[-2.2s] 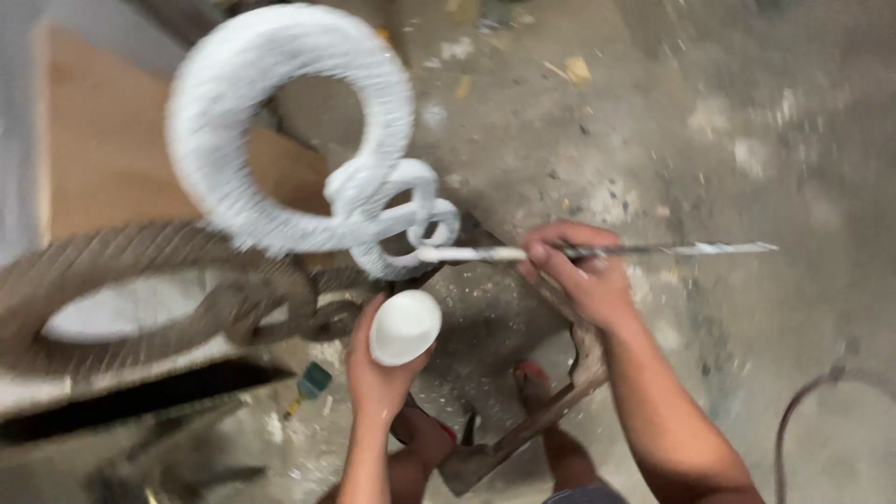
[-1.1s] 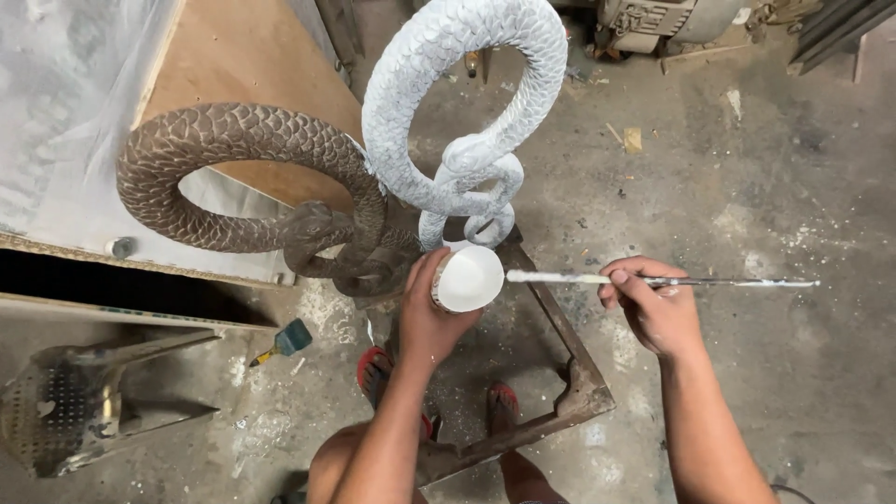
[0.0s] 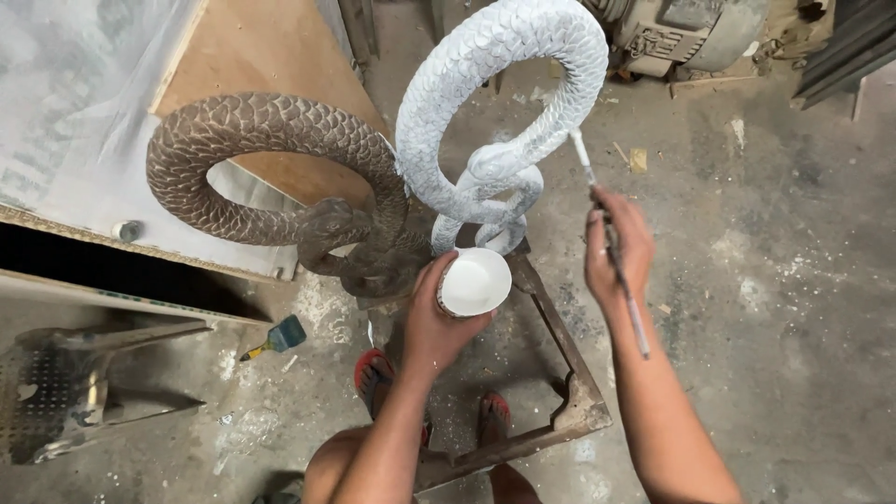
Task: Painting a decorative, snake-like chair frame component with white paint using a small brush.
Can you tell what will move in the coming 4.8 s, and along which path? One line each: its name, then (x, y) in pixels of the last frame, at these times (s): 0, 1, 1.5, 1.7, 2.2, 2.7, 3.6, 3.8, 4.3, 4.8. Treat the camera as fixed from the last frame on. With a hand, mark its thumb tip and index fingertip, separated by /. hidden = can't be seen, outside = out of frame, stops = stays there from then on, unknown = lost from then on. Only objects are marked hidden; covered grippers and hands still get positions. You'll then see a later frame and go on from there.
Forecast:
long thin paintbrush: (610, 238) (594, 225) (552, 244) (565, 242) (577, 238) (592, 237) (668, 265) (682, 267) (647, 249) (674, 239)
left hand: (493, 319)/(455, 255) (494, 315)/(455, 251) (497, 312)/(458, 247) (496, 310)/(456, 247) (494, 313)/(455, 250) (493, 310)/(457, 248) (490, 305)/(453, 242) stops
right hand: (594, 211)/(588, 191) (572, 199)/(563, 183) (539, 216)/(532, 200) (546, 213)/(541, 193) (556, 211)/(548, 196) (571, 203)/(560, 189) (596, 240)/(598, 237) (580, 272)/(573, 276) (556, 256)/(552, 264) (635, 232)/(627, 238)

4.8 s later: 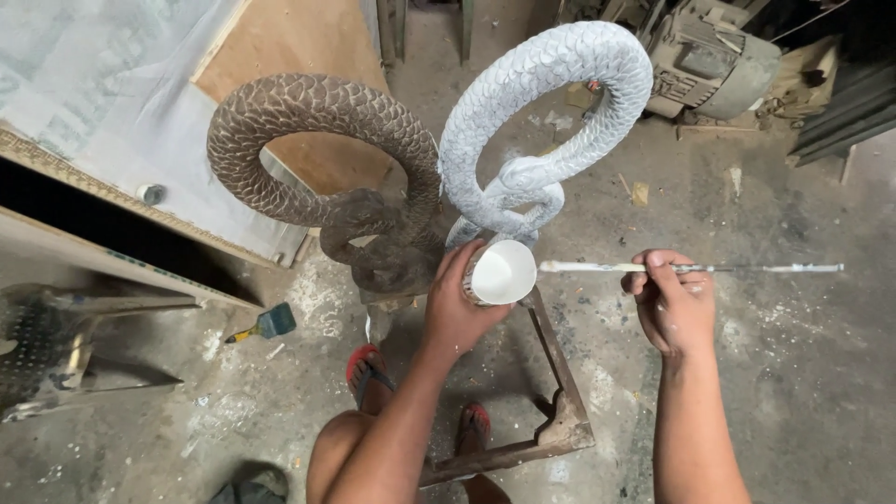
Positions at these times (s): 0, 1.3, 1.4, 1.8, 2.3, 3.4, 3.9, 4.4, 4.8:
long thin paintbrush: (689, 267) (593, 234) (585, 243) (585, 241) (589, 239) (628, 204) (624, 177) (616, 178) (613, 208)
right hand: (652, 257)/(644, 262) (584, 208)/(581, 190) (569, 215)/(565, 198) (577, 215)/(573, 198) (582, 209)/(580, 189) (598, 178)/(592, 177) (591, 161)/(588, 168) (579, 165)/(576, 178) (578, 181)/(574, 181)

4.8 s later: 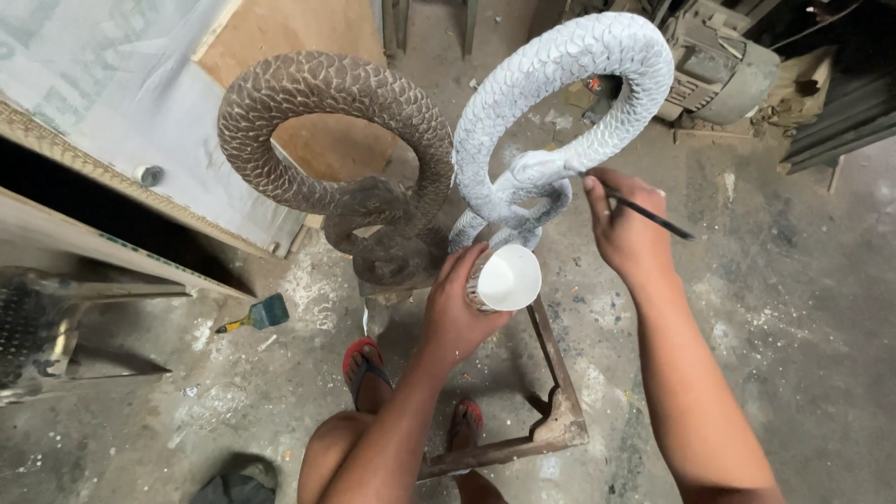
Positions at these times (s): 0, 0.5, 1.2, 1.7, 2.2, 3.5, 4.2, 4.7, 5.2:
paper cup of white paint: (505, 277) (509, 282) (526, 291) (518, 281) (563, 327) (629, 496) (582, 404) (550, 369) (532, 363)
long thin paintbrush: (626, 202) (669, 219) (705, 294) (721, 286) (674, 316) (719, 339) (756, 247) (699, 211) (677, 214)
left hand: (511, 309)/(485, 244) (514, 314)/(489, 249) (524, 319)/(510, 255) (524, 311)/(500, 246) (560, 368)/(538, 289) outside/(614, 443) (568, 435)/(574, 366) (552, 402)/(545, 336) (540, 397)/(531, 333)
right hand: (592, 174)/(586, 174) (631, 184)/(619, 181) (603, 285)/(593, 285) (655, 273)/(641, 276) (688, 317)/(673, 308) (737, 357)/(718, 346) (786, 257)/(762, 234) (695, 189)/(680, 179) (670, 190)/(655, 179)

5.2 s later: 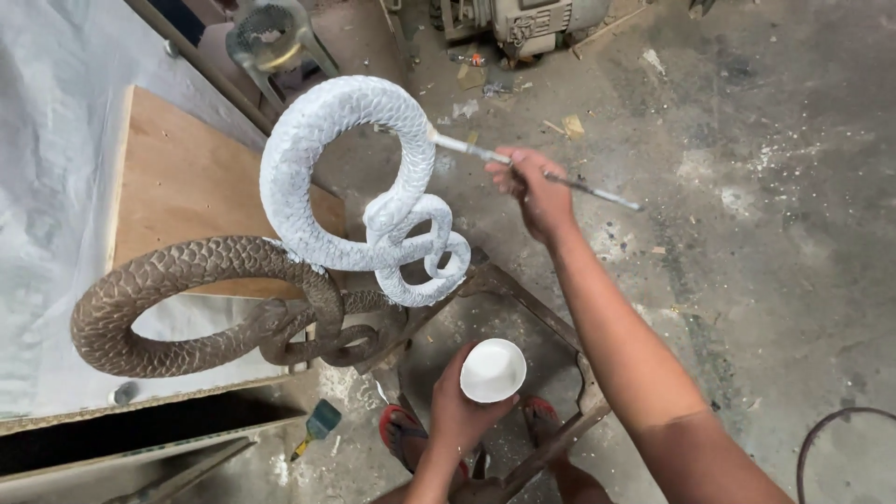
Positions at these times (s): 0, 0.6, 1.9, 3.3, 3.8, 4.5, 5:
paper cup of white paint: (493, 371) (495, 367) (370, 461) hidden hidden outside (731, 379)
long thin paintbrush: (532, 171) (539, 183) (512, 149) hidden hidden (822, 300) outside
left hand: (513, 399)/(479, 344) (517, 395)/(479, 339) (418, 468)/(353, 454) outside outside outside (801, 378)/(692, 360)
right hand: (511, 156)/(495, 154) (511, 173)/(498, 164) (486, 139)/(466, 135) unknown

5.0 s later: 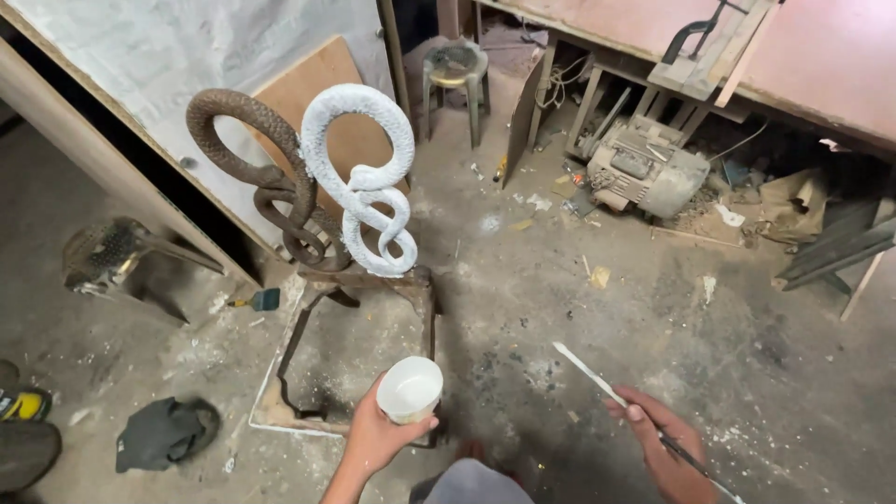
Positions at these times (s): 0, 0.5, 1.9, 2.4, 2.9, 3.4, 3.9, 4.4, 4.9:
paper cup of white paint: (409, 391) (451, 319) (430, 229) (407, 241) (403, 259) (397, 263) (400, 265) stops
long thin paintbrush: (647, 423) (612, 325) (531, 170) (508, 155) (468, 149) (457, 140) (462, 149) (476, 170) (476, 183)
left hand: (435, 418)/(409, 371) (468, 340)/(443, 301) (437, 248)/(414, 211) (422, 254)/(391, 226) (420, 271)/(389, 248) (415, 275)/(384, 253) (417, 276)/(385, 254) stops
right hand: (630, 404)/(614, 392) (590, 323)/(594, 322) (495, 184)/(492, 192) (477, 152)/(472, 153) (447, 142)/(435, 138) (429, 131)/(418, 126) (438, 142)/(426, 136) (452, 163)/(444, 164) (457, 174)/(447, 171)

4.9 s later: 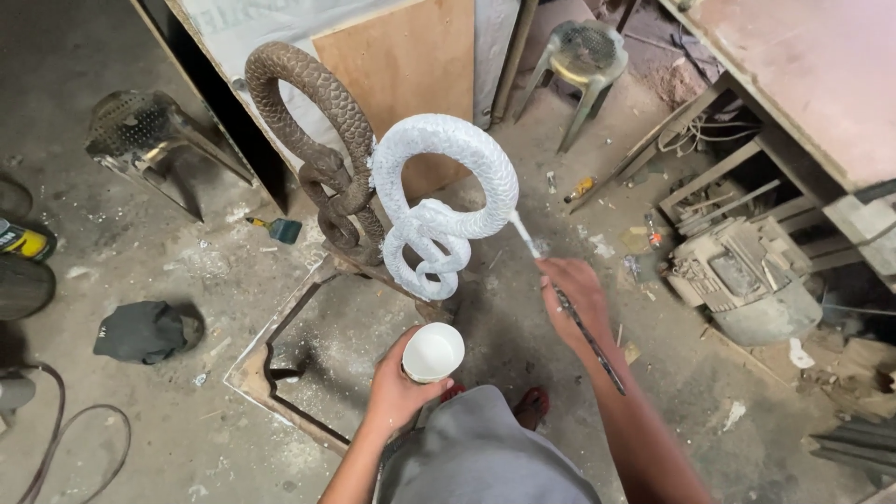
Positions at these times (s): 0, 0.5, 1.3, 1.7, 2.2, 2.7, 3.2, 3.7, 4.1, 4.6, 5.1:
paper cup of white paint: (433, 353) (442, 354) (447, 353) (452, 352) (457, 350) (456, 350) (463, 331) (476, 331) (469, 329) (472, 329) (464, 349)
long thin paintbrush: (564, 301) (564, 299) (594, 275) (608, 242) (608, 234) (570, 300) (607, 345) (529, 345) (621, 312) (646, 317) (621, 269)
left hand: (449, 381)/(423, 329) (459, 382)/(433, 329) (462, 381)/(438, 327) (470, 381)/(444, 327) (474, 379)/(448, 326) (471, 376)/(444, 325) (470, 355)/(447, 301) (479, 353)/(470, 296) (473, 356)/(457, 299) (478, 353)/(459, 298) (483, 371)/(447, 323)
right hand: (546, 278)/(534, 265) (544, 277)/(530, 260) (566, 252)/(558, 237) (577, 227)/(559, 218) (591, 218)/(571, 213) (548, 281)/(538, 265) (533, 345)/(525, 332) (490, 338)/(491, 345) (559, 311)/(557, 319) (583, 307)/(579, 313) (572, 243)/(562, 232)

